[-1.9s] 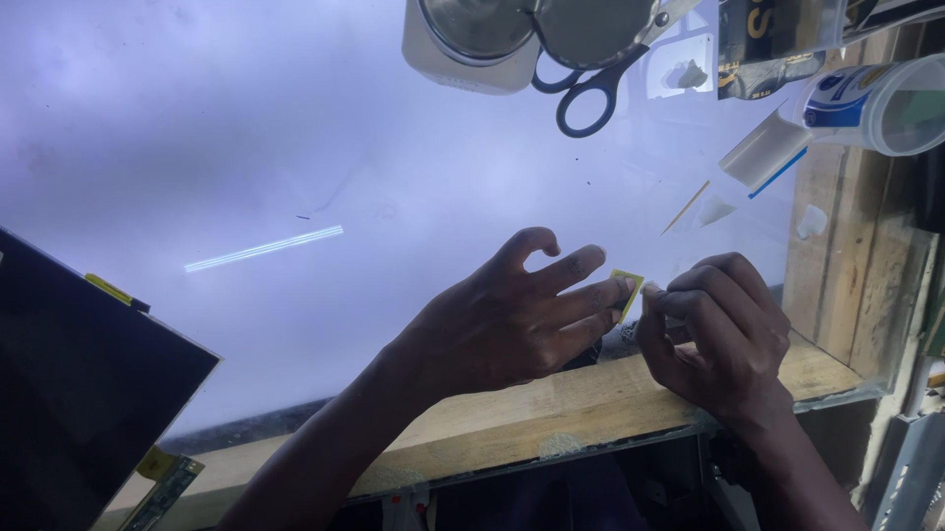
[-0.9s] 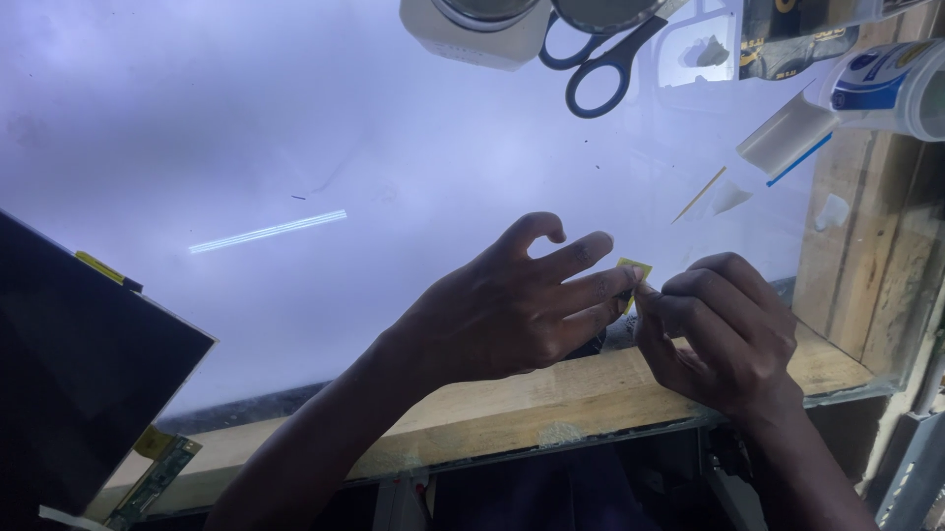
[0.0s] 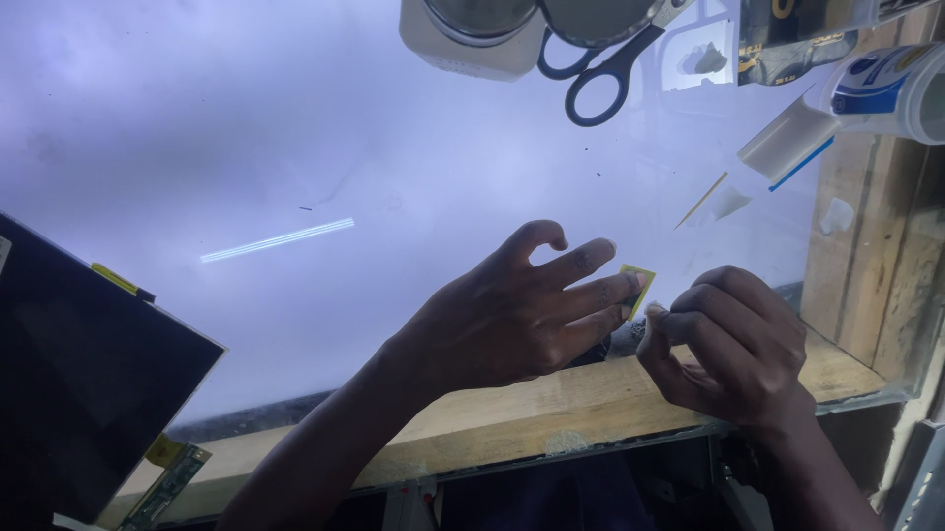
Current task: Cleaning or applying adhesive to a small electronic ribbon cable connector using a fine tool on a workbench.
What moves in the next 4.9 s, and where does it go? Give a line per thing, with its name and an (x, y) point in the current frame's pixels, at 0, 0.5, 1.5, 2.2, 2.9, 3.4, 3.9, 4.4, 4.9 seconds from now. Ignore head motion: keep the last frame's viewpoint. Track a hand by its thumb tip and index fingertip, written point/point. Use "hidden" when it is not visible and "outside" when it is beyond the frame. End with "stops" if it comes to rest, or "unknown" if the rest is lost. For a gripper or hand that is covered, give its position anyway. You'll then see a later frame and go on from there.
small yellow flex connector with black center: (635, 289) (622, 290) (612, 291) (613, 295) (615, 295) (619, 306) (623, 329) (625, 328) (621, 319)
small white cleaning wad: (654, 308) (638, 321) (616, 316) (632, 325) (633, 327) (698, 333) outside (459, 0) (597, 216)
left hand: (608, 294)/(609, 305) (601, 296)/(601, 306) (580, 304)/(575, 316) (584, 305)/(579, 322) (583, 307)/(581, 319) (574, 338)/(588, 337) (586, 359)/(595, 362) (585, 361)/(597, 361) (581, 354)/(594, 350)
right hand: (657, 298)/(669, 337) (641, 315)/(655, 347) (622, 315)/(630, 339) (635, 319)/(650, 347) (636, 319)/(646, 346) (710, 332)/(727, 337) outside outside/(515, 10) (611, 172)/(646, 240)

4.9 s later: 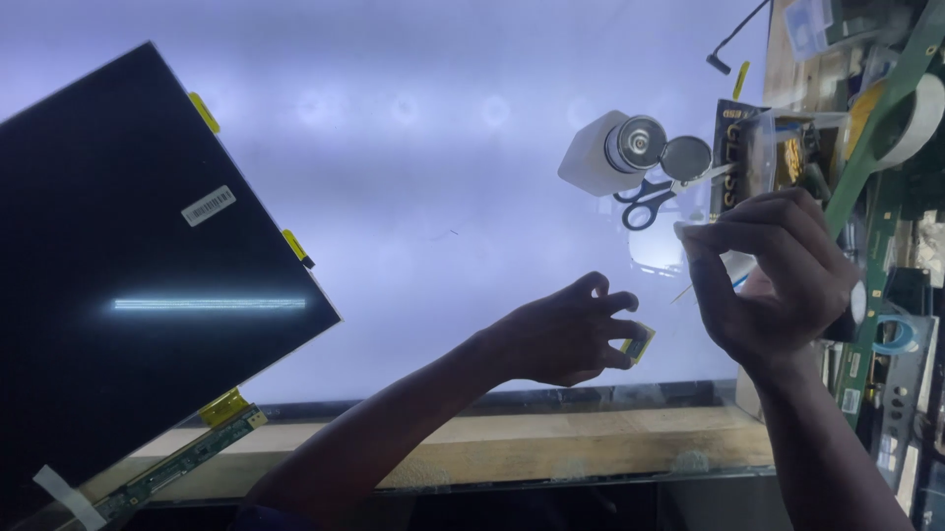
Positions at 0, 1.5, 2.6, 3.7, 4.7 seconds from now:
small yellow flex connector with black center: (639, 342) (635, 323) (635, 322) (636, 353) (471, 349)
small white cleaning wad: (681, 229) (633, 352) (634, 350) (700, 354) (571, 452)
left hand: (608, 367)/(619, 362) (615, 329)/(588, 348) (614, 328)/(591, 347) (631, 377)/(654, 335) (499, 339)/(452, 320)
right hand: (690, 212)/(702, 238) (640, 352)/(641, 363) (640, 347)/(643, 365) (701, 354)/(708, 365) (571, 448)/(572, 459)

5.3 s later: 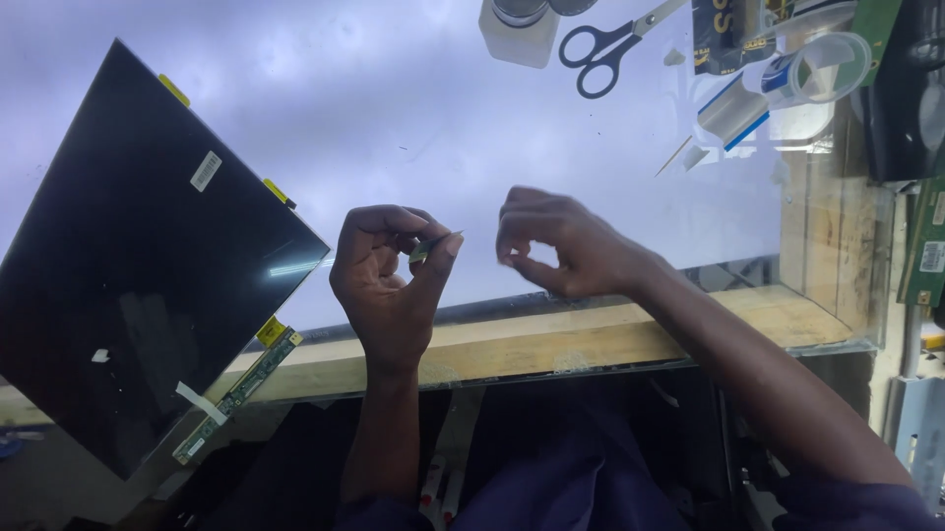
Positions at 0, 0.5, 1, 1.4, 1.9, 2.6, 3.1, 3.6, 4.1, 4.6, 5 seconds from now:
small yellow flex connector with black center: (428, 248) (602, 250) (583, 257) (595, 227) (630, 257) (610, 228) (606, 221) (608, 224) (611, 222) (614, 224) (615, 231)
small white cleaning wad: (508, 260) (662, 309) (648, 255) (649, 256) (649, 256) (641, 241) (611, 245) (626, 242) (634, 230) (636, 217) (652, 220)
left hand: (460, 233)/(420, 226) (595, 252)/(601, 237) (574, 264)/(602, 219) (591, 241)/(585, 218) (608, 291)/(624, 264) (584, 235)/(592, 242) (581, 229)/(586, 236) (581, 230)/(589, 235) (581, 227)/(597, 230) (584, 233)/(596, 238) (579, 258)/(602, 246)
right hand: (498, 259)/(502, 265) (666, 310)/(672, 314) (654, 253)/(658, 263) (655, 252)/(659, 264) (653, 252)/(660, 261) (647, 241)/(647, 249) (611, 244)/(620, 255) (628, 236)/(638, 259) (638, 223)/(647, 250) (641, 214)/(641, 231) (657, 219)/(652, 232)

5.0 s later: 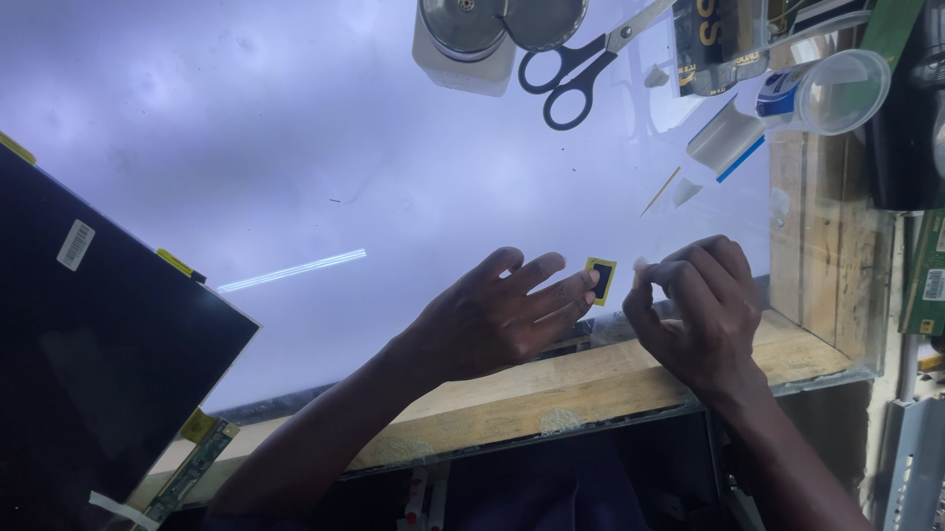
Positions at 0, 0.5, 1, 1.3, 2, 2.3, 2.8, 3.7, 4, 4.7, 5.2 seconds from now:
small yellow flex connector with black center: (600, 282) (602, 285) (603, 293) (600, 270) (566, 274) (563, 276) (558, 265) stops
small white cleaning wad: (641, 265) (656, 273) (663, 271) (661, 273) (617, 275) (601, 285) (586, 290) (586, 296) (582, 301) (592, 298) (589, 294)
left hand: (559, 313)/(586, 302) (600, 308)/(602, 256) (600, 299)/(606, 290) (583, 311)/(597, 297) (555, 278)/(560, 292) (540, 279)/(541, 291) (538, 277)/(508, 300) (536, 272)/(502, 305) (538, 271)/(508, 302) stops
right hand: (647, 265)/(643, 282) (663, 273)/(658, 283) (667, 273)/(661, 280) (665, 271)/(672, 291) (619, 270)/(625, 290) (603, 278)/(613, 296) (584, 287)/(602, 308) (584, 289)/(602, 311) (583, 295)/(596, 315) (588, 306)/(601, 306) (592, 290)/(596, 298)

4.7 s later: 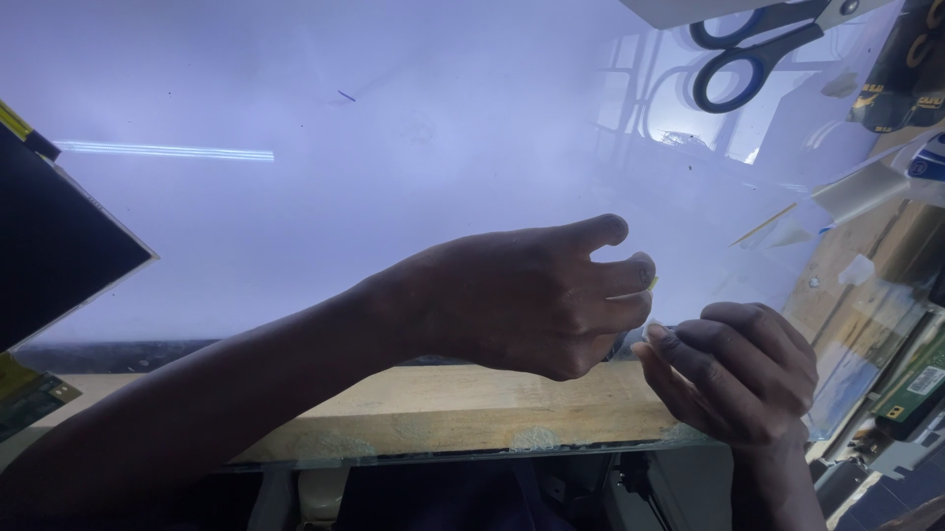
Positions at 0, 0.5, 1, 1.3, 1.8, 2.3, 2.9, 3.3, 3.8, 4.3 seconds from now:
small yellow flex connector with black center: (651, 283) (650, 285) hidden hidden hidden hidden (637, 293) (638, 290) (637, 283) (630, 342)
small white cleaning wad: (650, 327) (649, 323) (629, 343) (628, 344) (635, 341) (653, 327) (649, 326) (663, 315) (688, 310) (694, 349)
left hand: (596, 281)/(564, 312) (601, 285)/(564, 315) (606, 285)/(552, 318) (611, 287)/(546, 322) (605, 287)/(544, 326) (605, 283)/(542, 322) (598, 284)/(560, 320) (592, 283)/(558, 316) (602, 283)/(554, 311) (690, 367)/(677, 350)
right hand: (641, 335)/(660, 340) (654, 319)/(658, 330) (643, 325)/(648, 343) (635, 329)/(646, 342) (642, 329)/(653, 350) (665, 325)/(663, 336) (660, 320)/(659, 339) (671, 304)/(673, 318) (696, 303)/(700, 320) (702, 354)/(700, 352)

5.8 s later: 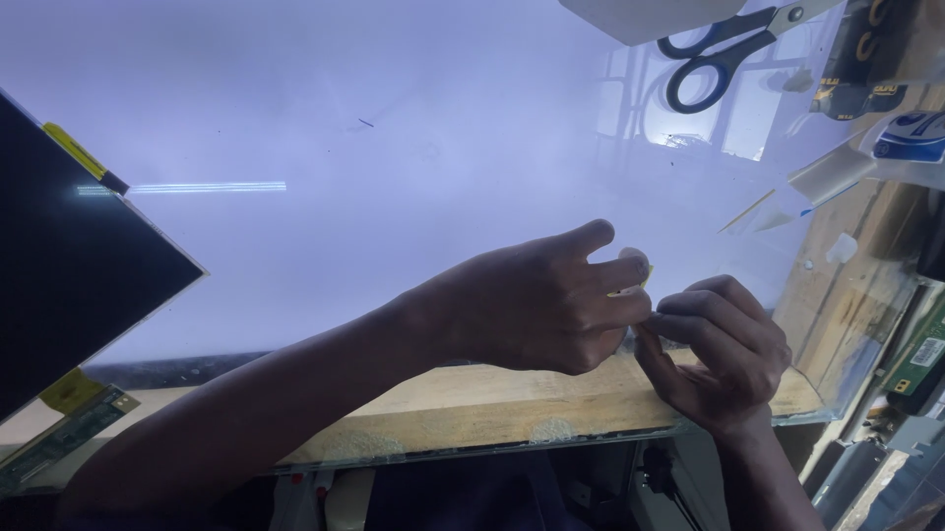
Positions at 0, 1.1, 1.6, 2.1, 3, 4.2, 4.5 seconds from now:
left hand: (621, 281)/(572, 321) (617, 278)/(566, 323) (613, 282)/(567, 323) (614, 284)/(575, 318) (630, 293)/(596, 315) (633, 288)/(610, 307) (639, 291)/(603, 318)
right hand: (636, 308)/(651, 331) (647, 311)/(652, 338) (644, 306)/(660, 322) (652, 301)/(663, 332) (645, 300)/(659, 329) (656, 301)/(670, 330) (650, 294)/(665, 324)

